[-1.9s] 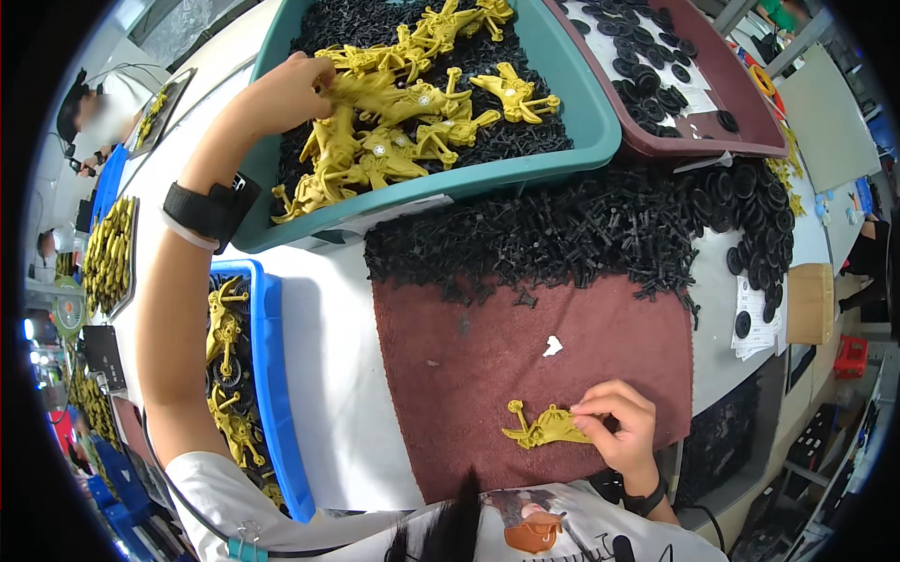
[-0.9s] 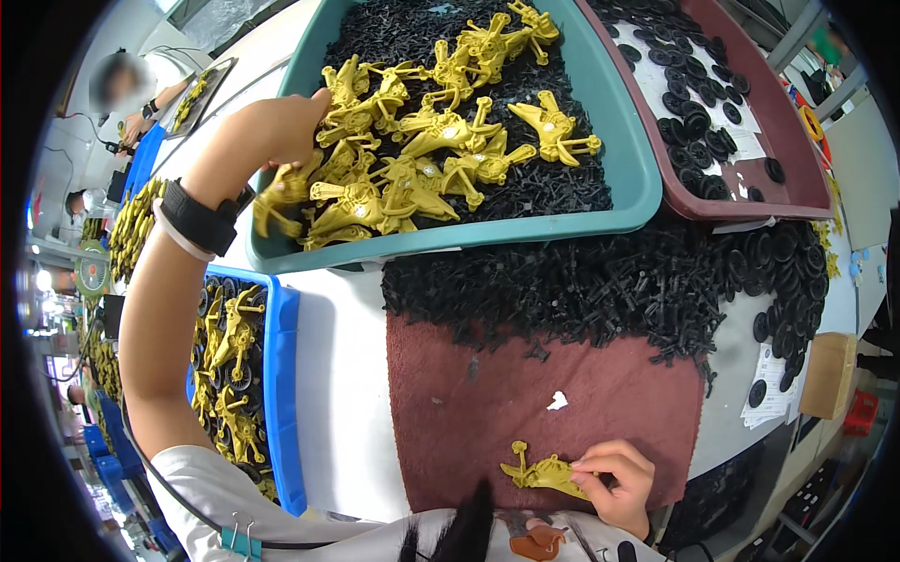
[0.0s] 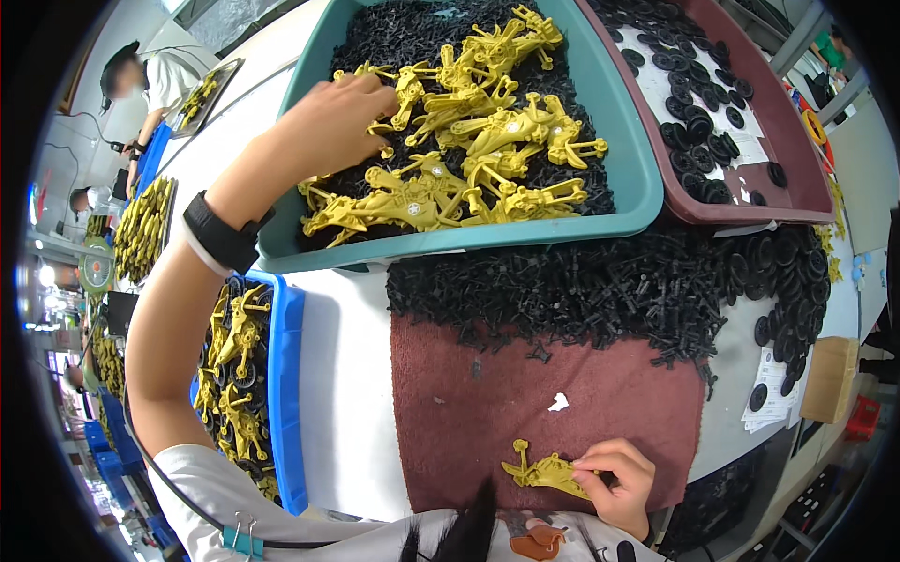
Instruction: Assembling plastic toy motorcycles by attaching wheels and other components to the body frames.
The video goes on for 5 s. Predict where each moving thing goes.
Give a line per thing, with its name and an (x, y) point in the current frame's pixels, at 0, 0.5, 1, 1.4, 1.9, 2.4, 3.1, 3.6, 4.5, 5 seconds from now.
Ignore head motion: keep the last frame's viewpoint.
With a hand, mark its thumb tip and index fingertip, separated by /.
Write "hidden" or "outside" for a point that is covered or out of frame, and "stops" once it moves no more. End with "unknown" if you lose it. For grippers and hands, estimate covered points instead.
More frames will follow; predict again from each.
yellow motorcycle body half: (550, 473) (550, 473) (550, 473) (556, 448) (579, 460) (552, 490) (535, 477) (488, 484) (812, 472) (694, 471)
yellow motorcycle body half: hidden hidden (390, 62) (440, 437) (459, 467) (437, 461) (481, 477) (471, 490) (806, 467) (694, 467)
left hand: (382, 135)/(391, 101) (443, 188)/(408, 158) (403, 76)/(387, 53) (412, 449)/(415, 421) (439, 502)/(447, 487) (440, 488)/(429, 461) (478, 490)/(473, 468) (460, 498)/(447, 477) (427, 492)/(427, 477) (388, 529)/(391, 519)
right hand: (573, 472)/(581, 465) (574, 469)/(582, 460) (573, 466)/(583, 457) (589, 450)/(592, 441) (579, 485)/(598, 478) (546, 499)/(548, 478) (512, 487)/(536, 465) (496, 499)/(496, 465) (784, 483)/(832, 418) (640, 475)/(677, 416)

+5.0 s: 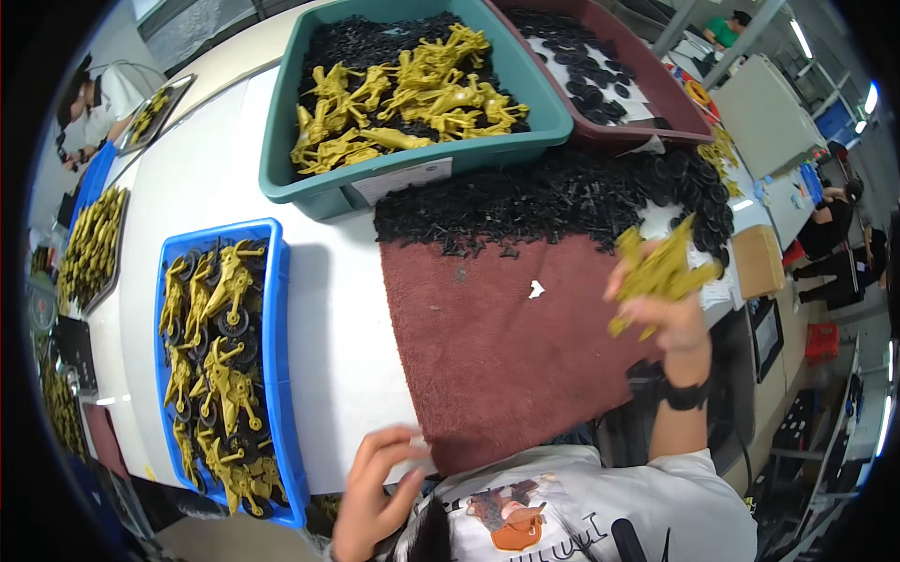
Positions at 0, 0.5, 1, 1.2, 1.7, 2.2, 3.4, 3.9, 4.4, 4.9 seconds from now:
yellow motorcycle body half: (661, 274) (537, 364) (549, 368) (553, 363) stops
yellow motorcycle body half: (661, 285) (536, 371) (549, 372) (553, 368) stops
yellow motorcycle body half: hidden hidden (341, 177) (348, 176) (324, 73) (311, 79) (321, 73) (323, 63) (333, 38) (363, 36)
left hand: (410, 489)/(411, 470) (300, 160)/(290, 138) (316, 142)/(335, 124) (337, 198)/(345, 166) (319, 110)/(327, 104) (325, 105)/(307, 96) (317, 90)/(322, 71) (330, 87)/(320, 86) (351, 48)/(360, 47) (418, 36)/(419, 25)
right hand: (623, 312)/(626, 253) (536, 396)/(503, 374) (546, 391)/(514, 380) (547, 388)/(515, 377) stops

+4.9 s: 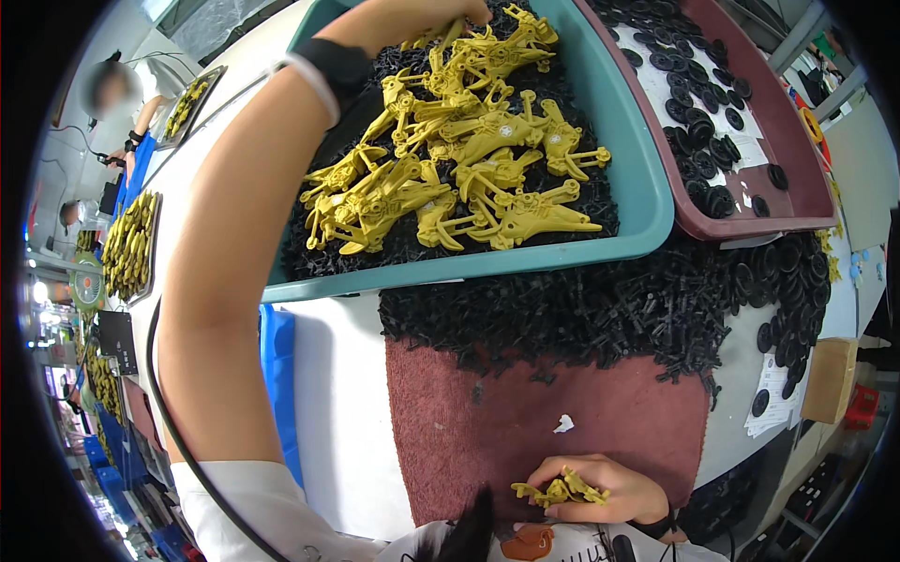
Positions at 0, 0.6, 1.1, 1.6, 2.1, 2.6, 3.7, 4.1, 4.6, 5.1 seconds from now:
yellow motorcycle body half: (565, 489) (565, 489) (565, 491) (566, 491) (566, 490) (565, 490) (578, 477) (540, 489) (569, 503) (543, 493)
yellow motorcycle body half: (562, 493) (560, 494) (559, 495) (561, 495) (559, 495) (559, 494) (568, 474) (537, 484) (539, 502) (538, 494)
yellow motorcycle body half: hidden hidden hidden hidden hidden hidden (270, 146) (356, 553) (395, 533) (401, 504)
yellow motorcycle body half: hidden hidden hidden hidden hidden hidden (258, 164) outside (402, 548) (406, 523)
yellow motorcycle body half: hidden hidden hidden hidden hidden hidden (234, 172) outside (368, 538) (368, 504)
yellow motorcycle body half: (384, 35) (436, 26) (473, 27) (489, 43) (509, 64) (439, 41) (225, 192) outside (362, 550) (360, 513)
left hand: (476, 25)/(480, 7) (480, 16)/(475, 15) (494, 54)/(486, 40) (531, 20)/(521, 8) (507, 112)/(512, 92) (441, 65)/(441, 36) (297, 71)/(329, 65) outside/(345, 519) (383, 545)/(373, 500) (371, 503)/(374, 467)
right hand: (546, 515)/(526, 490) (547, 517)/(526, 489) (548, 513)/(528, 486) (547, 513)/(528, 487) (547, 511)/(525, 482) (546, 512)/(524, 482) (554, 494)/(540, 461) (557, 481)/(549, 455) (587, 488)/(582, 474) (559, 500)/(551, 485)

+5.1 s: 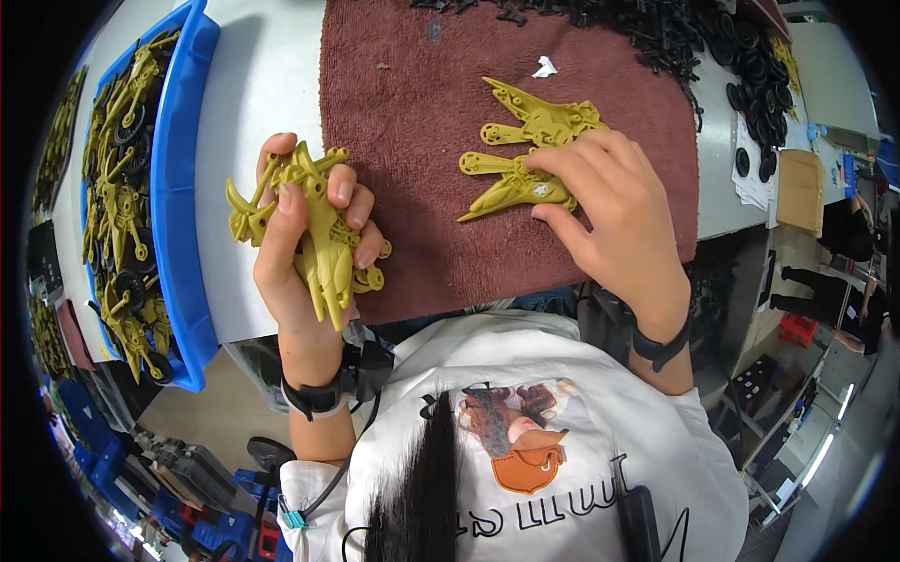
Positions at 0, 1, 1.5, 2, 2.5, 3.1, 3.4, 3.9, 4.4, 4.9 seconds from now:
yellow motorcycle body half: (554, 121) (554, 121) (554, 121) (554, 121) (554, 121) (538, 123) (507, 139) (514, 160) (514, 160) (544, 218)
yellow motorcycle body half: (523, 187) (482, 198) (482, 198) (482, 198) (402, 218) (405, 228) stops
yellow motorcycle body half: (323, 239) (418, 191) (482, 164) (385, 167) stops
yellow motorcycle body half: (330, 246) (368, 256) (347, 276) (273, 267) (276, 260) (301, 270) (314, 275) (412, 228) (644, 112) (576, 198)
yellow motorcycle body half: (270, 208) (324, 230) (301, 252) (229, 238) (247, 245) (375, 265) (306, 277) (350, 274) (328, 238) (384, 232)
yellow motorcycle body half: (256, 222) (312, 248) (290, 279) (221, 261) (242, 270) (376, 280) (302, 296) (334, 299) (315, 260) (381, 250)
left hand: (273, 190)/(287, 140) (387, 208)/(336, 135) (354, 263)/(309, 152) (279, 209)/(237, 165) (301, 218)/(250, 164) (373, 266)/(387, 189) (346, 242)/(300, 179) (440, 270)/(354, 154) (402, 223)/(352, 134) (411, 229)/(391, 172)
right hand: (551, 212)/(542, 163) (471, 266)/(470, 203) (553, 202)/(540, 165) (523, 162)/(498, 106) (454, 206)/(420, 150) (562, 145)/(525, 98) (562, 150)/(521, 128) (477, 276)/(453, 218) (639, 130)/(628, 104) (568, 223)/(568, 172)

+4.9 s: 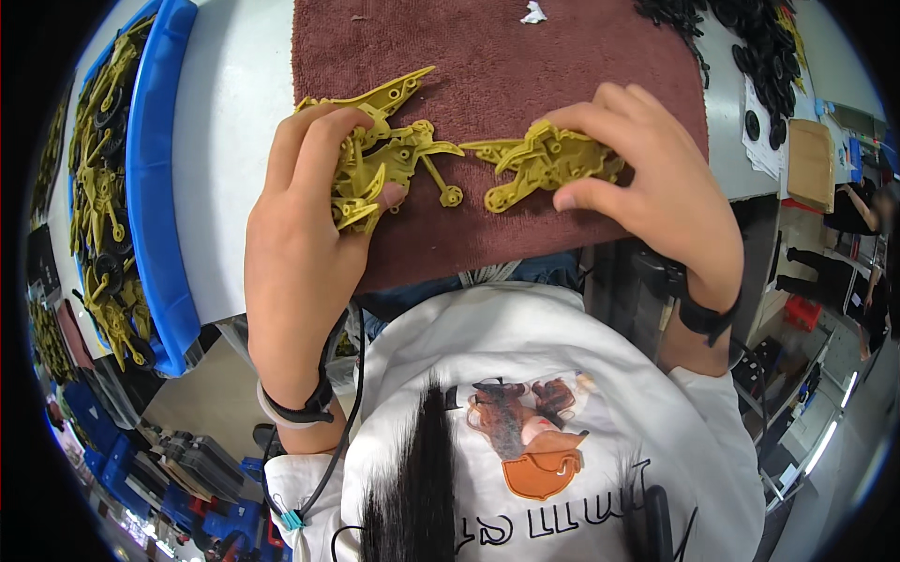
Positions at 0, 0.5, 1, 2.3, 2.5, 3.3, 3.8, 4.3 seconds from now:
yellow motorcycle body half: (394, 162) (394, 162) (394, 162) (388, 197) stops
yellow motorcycle body half: (368, 110) (368, 110) (368, 110) (349, 134) (380, 121) stops
yellow motorcycle body half: (574, 149) (563, 72) (561, 74) (511, 87) stops
yellow motorcycle body half: (357, 190) (284, 233) (220, 240) (360, 256) (303, 286) (441, 153) (659, 71) (628, 74)
yellow motorcycle body half: (354, 209) (276, 250) (208, 261) (356, 271) (292, 304) (392, 231) (362, 240) (439, 182)
left hand: (388, 187)/(363, 123) (351, 203)/(300, 158) (279, 199)/(244, 165) (376, 250)/(356, 187) (386, 276)/(317, 183) (472, 209)/(403, 105) (353, 188)/(390, 123) (394, 177)/(373, 135)
right hand: (566, 177)/(564, 120) (579, 86)/(579, 67) (580, 74)/(577, 61) (466, 166)/(422, 137) (456, 227)/(391, 143) (472, 238)/(471, 91) (694, 101)/(688, 60) (654, 130)/(648, 60)

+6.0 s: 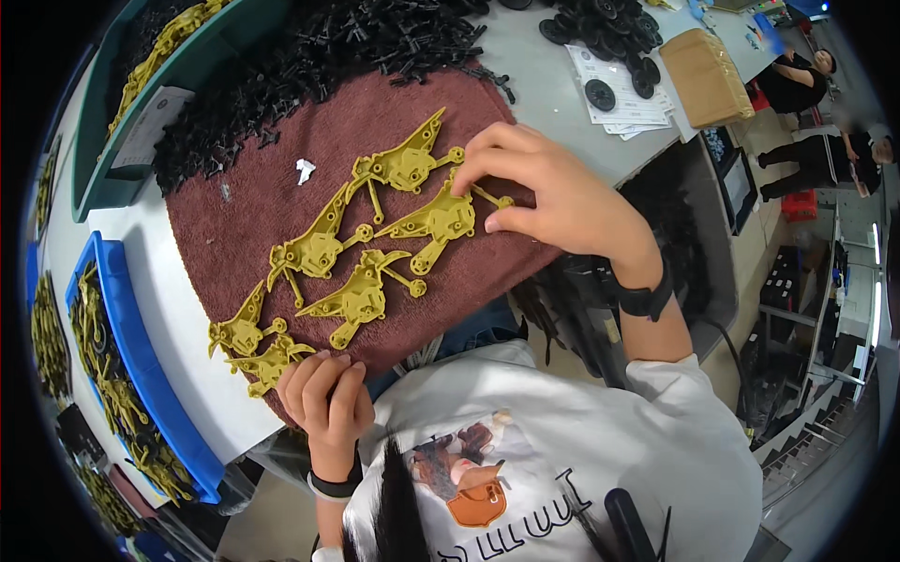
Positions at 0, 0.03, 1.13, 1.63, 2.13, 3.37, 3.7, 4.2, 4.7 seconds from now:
black toy wheel: (600, 94) (600, 94) (600, 94) (600, 94) (600, 94) (596, 125) (541, 205) (645, 80) (642, 73)
black toy wheel: hidden hidden hidden hidden hidden hidden (337, 199) (356, 340) (327, 338)
left hand: (341, 372)/(354, 370) (342, 372)/(355, 371) (294, 363)/(261, 319) (294, 358)/(246, 310) (98, 286)/(104, 252) outside (334, 253)/(329, 158) (369, 371)/(352, 318) (347, 363)/(314, 315)
right hand: (500, 232)/(469, 194) (498, 235)/(467, 195) (473, 286)/(438, 260) (443, 313)/(410, 298) (512, 255)/(487, 223) (594, 153)/(591, 108) (544, 231)/(531, 183) (644, 91)/(649, 68) (629, 83)/(638, 58)

